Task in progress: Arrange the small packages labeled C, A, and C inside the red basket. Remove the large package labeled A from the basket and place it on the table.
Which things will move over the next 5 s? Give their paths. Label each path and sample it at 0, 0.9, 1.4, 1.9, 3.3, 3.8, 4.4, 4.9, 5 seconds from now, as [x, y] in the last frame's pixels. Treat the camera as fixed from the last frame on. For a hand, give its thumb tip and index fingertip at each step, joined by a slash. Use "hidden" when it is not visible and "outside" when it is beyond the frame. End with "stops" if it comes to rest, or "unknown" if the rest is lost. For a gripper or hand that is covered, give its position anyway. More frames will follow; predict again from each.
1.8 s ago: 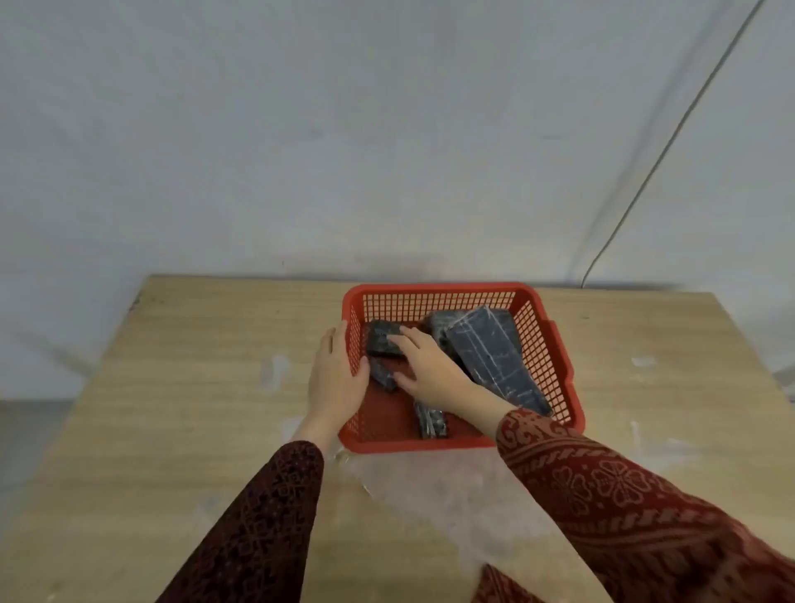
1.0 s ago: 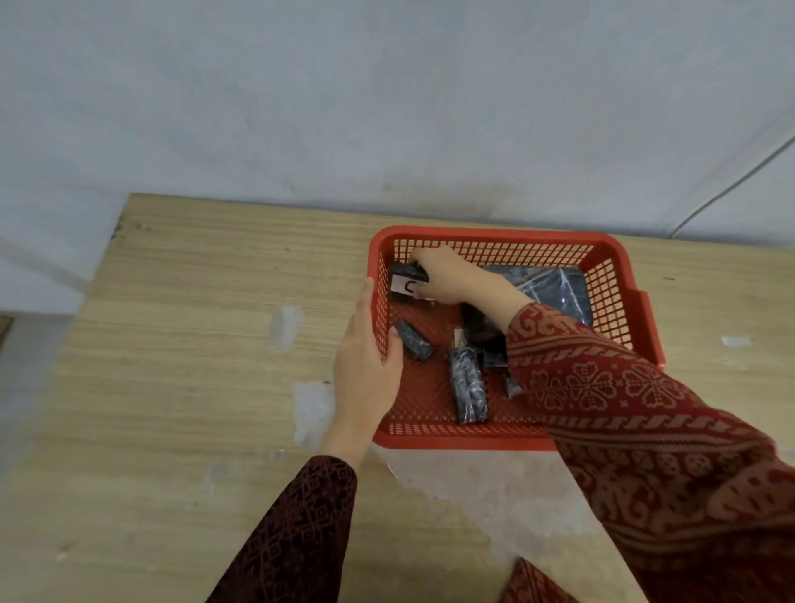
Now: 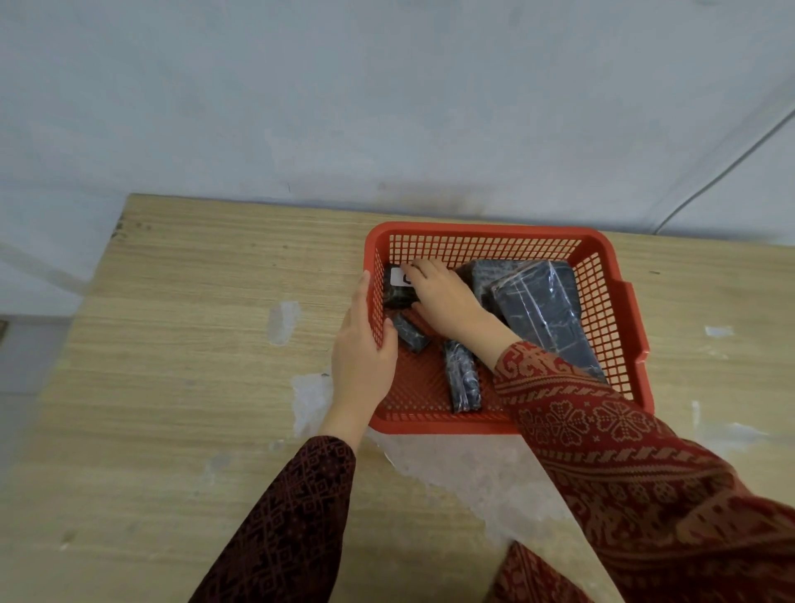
small oblong black package labeled C: [462, 377] [462, 377] [462, 377] [462, 377] [444, 351] [419, 344] stops
long flat black package labeled A: [547, 320] [547, 320] [547, 320] [547, 320] [547, 320] [547, 320] [545, 331] [554, 322] [568, 315]
left hand: [387, 319]/[364, 269] [386, 323]/[363, 271] [387, 322]/[363, 271] [386, 323]/[363, 272] [387, 322]/[365, 271] [387, 321]/[365, 270] [462, 310]/[448, 270] [577, 301]/[567, 267] [596, 301]/[594, 269]
right hand: [416, 301]/[407, 263] [427, 319]/[417, 312] [415, 313]/[410, 306] [427, 313]/[426, 300] [454, 364]/[457, 344] [433, 359]/[431, 327] [578, 397]/[598, 378] [573, 384]/[607, 348] [606, 384]/[634, 342]

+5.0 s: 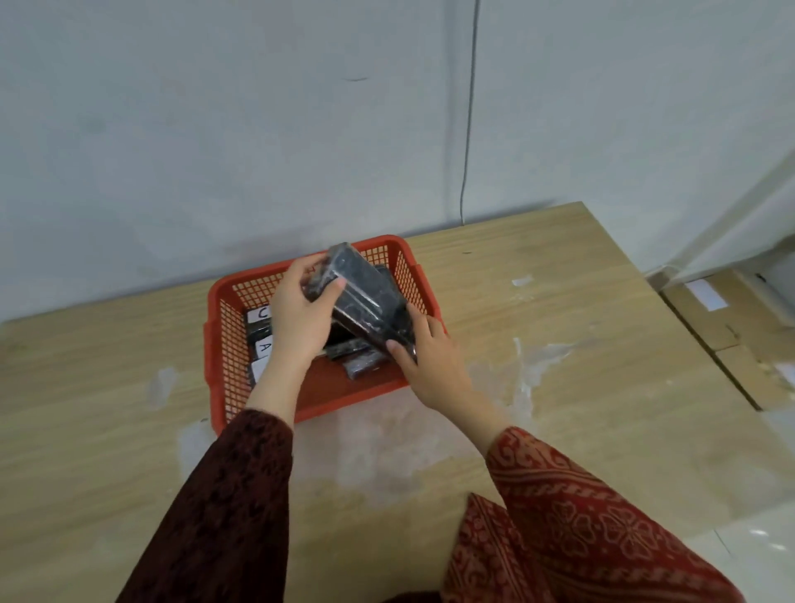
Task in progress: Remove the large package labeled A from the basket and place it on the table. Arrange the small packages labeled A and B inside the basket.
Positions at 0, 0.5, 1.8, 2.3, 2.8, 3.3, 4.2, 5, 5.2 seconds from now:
small narrow black package labeled A: [364, 363] [364, 363] [360, 362] [341, 357] [285, 374] [259, 386] [245, 380] stops
thin black package labeled B: [350, 347] [350, 347] [350, 347] [350, 347] [350, 347] [350, 347] [361, 356] [306, 402] [311, 400]
long flat black package labeled A: [366, 300] [511, 323] [542, 354] stops
left hand: [342, 279]/[333, 258] [464, 335]/[443, 315] [264, 376]/[261, 356] [253, 388]/[257, 379] [252, 387]/[257, 382] [252, 389]/[258, 385] [252, 387]/[259, 388] [250, 388]/[258, 389] [259, 393]/[254, 393]
right hand: [390, 338]/[410, 303] [554, 319]/[567, 290] [373, 361]/[363, 348] [357, 365]/[353, 356] [298, 367]/[316, 377] [292, 389]/[298, 373] [381, 360]/[367, 346] [320, 399]/[316, 387] [330, 363]/[328, 358]

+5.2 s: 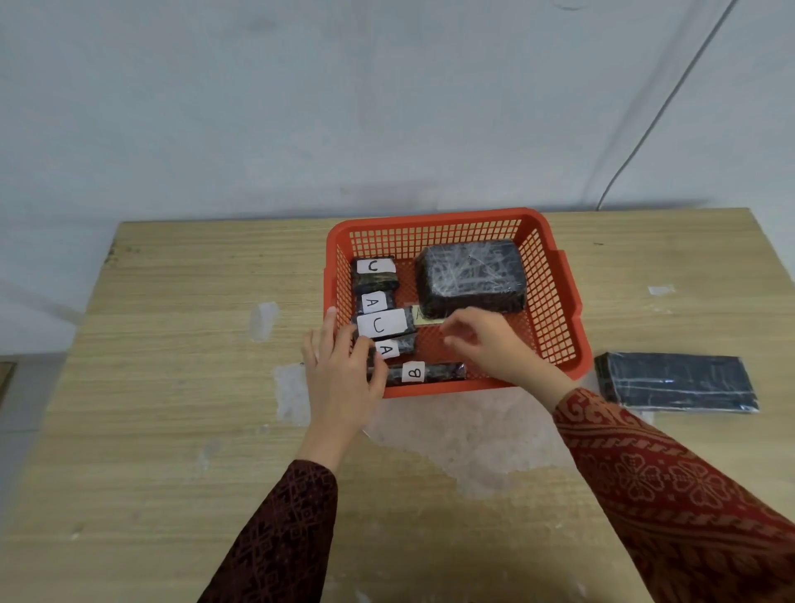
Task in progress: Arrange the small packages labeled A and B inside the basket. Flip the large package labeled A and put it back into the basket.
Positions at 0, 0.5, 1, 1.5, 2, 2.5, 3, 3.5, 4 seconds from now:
large thick black package labeled A: [472, 276] [472, 276] [472, 274] [462, 292] [459, 319] [451, 302] [469, 309] [474, 269] [480, 263]
left hand: [373, 355]/[365, 353] [442, 312]/[418, 285] [434, 273]/[421, 263] [422, 284]/[415, 276] [426, 281]/[419, 271] [439, 317]/[417, 291] [414, 319]/[411, 315] [458, 288]/[425, 250] [466, 279]/[444, 258]
right hand: [447, 340]/[443, 333] [491, 317]/[525, 267] [511, 273]/[529, 232] [504, 274]/[522, 254] [495, 310]/[482, 290] [478, 302]/[481, 276] [517, 284]/[518, 283] [503, 294]/[523, 263] [523, 329]/[520, 301]

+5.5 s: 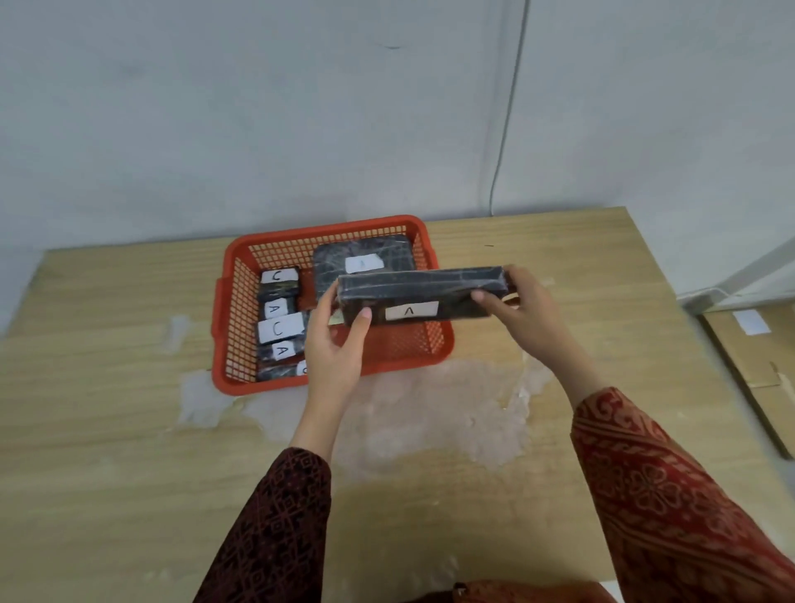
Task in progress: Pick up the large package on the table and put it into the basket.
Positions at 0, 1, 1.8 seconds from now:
long flat black package labeled A: [424, 295] [367, 323] [366, 323]
left hand: [363, 309]/[343, 286] [331, 337]/[315, 329] [328, 331]/[310, 317]
right hand: [471, 289]/[479, 285] [396, 342]/[404, 317] [373, 348]/[402, 320]

